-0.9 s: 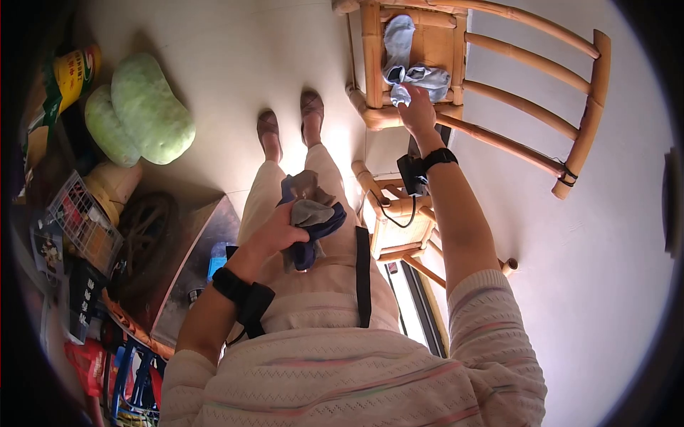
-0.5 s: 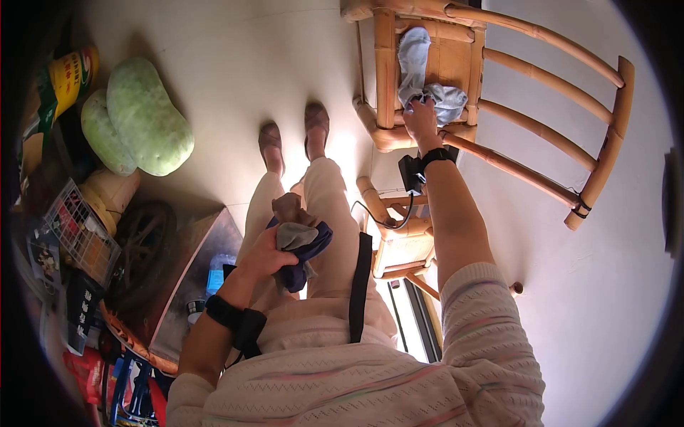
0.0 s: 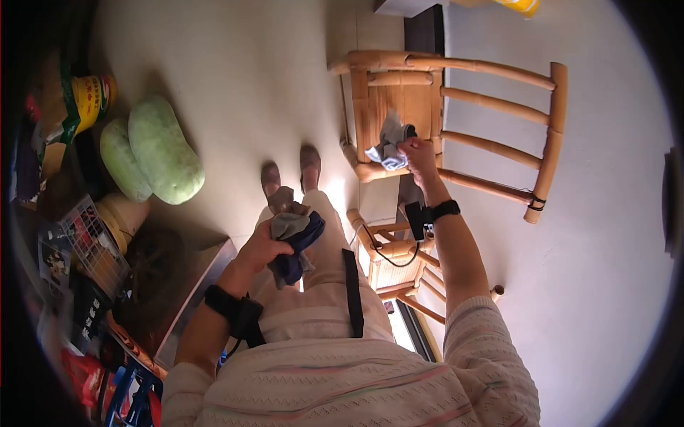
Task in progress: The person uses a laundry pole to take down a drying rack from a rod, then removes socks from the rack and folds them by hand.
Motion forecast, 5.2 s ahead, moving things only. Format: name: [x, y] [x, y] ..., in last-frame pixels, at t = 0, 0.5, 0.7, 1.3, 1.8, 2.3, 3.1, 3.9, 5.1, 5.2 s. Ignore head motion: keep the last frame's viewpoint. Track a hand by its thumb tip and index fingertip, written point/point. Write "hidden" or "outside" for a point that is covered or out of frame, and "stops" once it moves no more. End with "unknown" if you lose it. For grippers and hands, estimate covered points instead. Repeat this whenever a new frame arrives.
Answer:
bundle of navy, grey and brown socks: [293, 233] [251, 135] [205, 80] outside hidden hidden hidden hidden hidden hidden
light grey-blue ankle sock: [391, 132] [275, 21] outside hidden hidden hidden hidden hidden hidden hidden
light grey-blue ankle sock: [387, 157] [281, 90] [144, 10] hidden hidden hidden hidden hidden hidden hidden
left hand: [292, 249]/[297, 226] [200, 132]/[220, 93] [138, 39]/[171, 21] unknown
right hand: [399, 147]/[400, 150] [306, 66]/[312, 68] outside unknown

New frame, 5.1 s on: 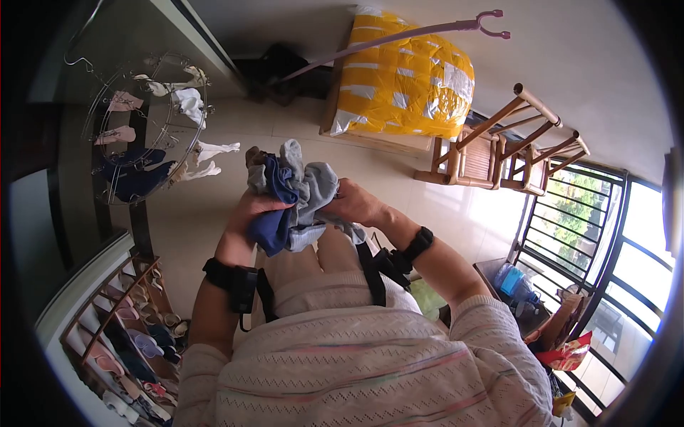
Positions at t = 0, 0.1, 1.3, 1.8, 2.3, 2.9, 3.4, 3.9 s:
bundle of navy, grey and brown socks: [282, 199] [288, 199] [184, 237] [240, 217] [425, 194] [483, 168] stops
light grey-blue ankle sock: [323, 192] [331, 191] [202, 226] [329, 223] [448, 250] [471, 248] [488, 236] [482, 238]
left hand: [287, 203]/[291, 178] [296, 202]/[300, 177] [145, 252]/[148, 210] [239, 226]/[245, 203] [470, 202]/[468, 196] [516, 169]/[504, 169] [493, 238]/[488, 237] [488, 236]/[486, 235]
right hand: [316, 206]/[310, 201] [326, 207]/[320, 201] [240, 218]/[234, 213] [343, 225]/[337, 221] [454, 252]/[449, 249] [476, 253]/[473, 250] [500, 239]/[493, 233] [498, 236]/[493, 226]

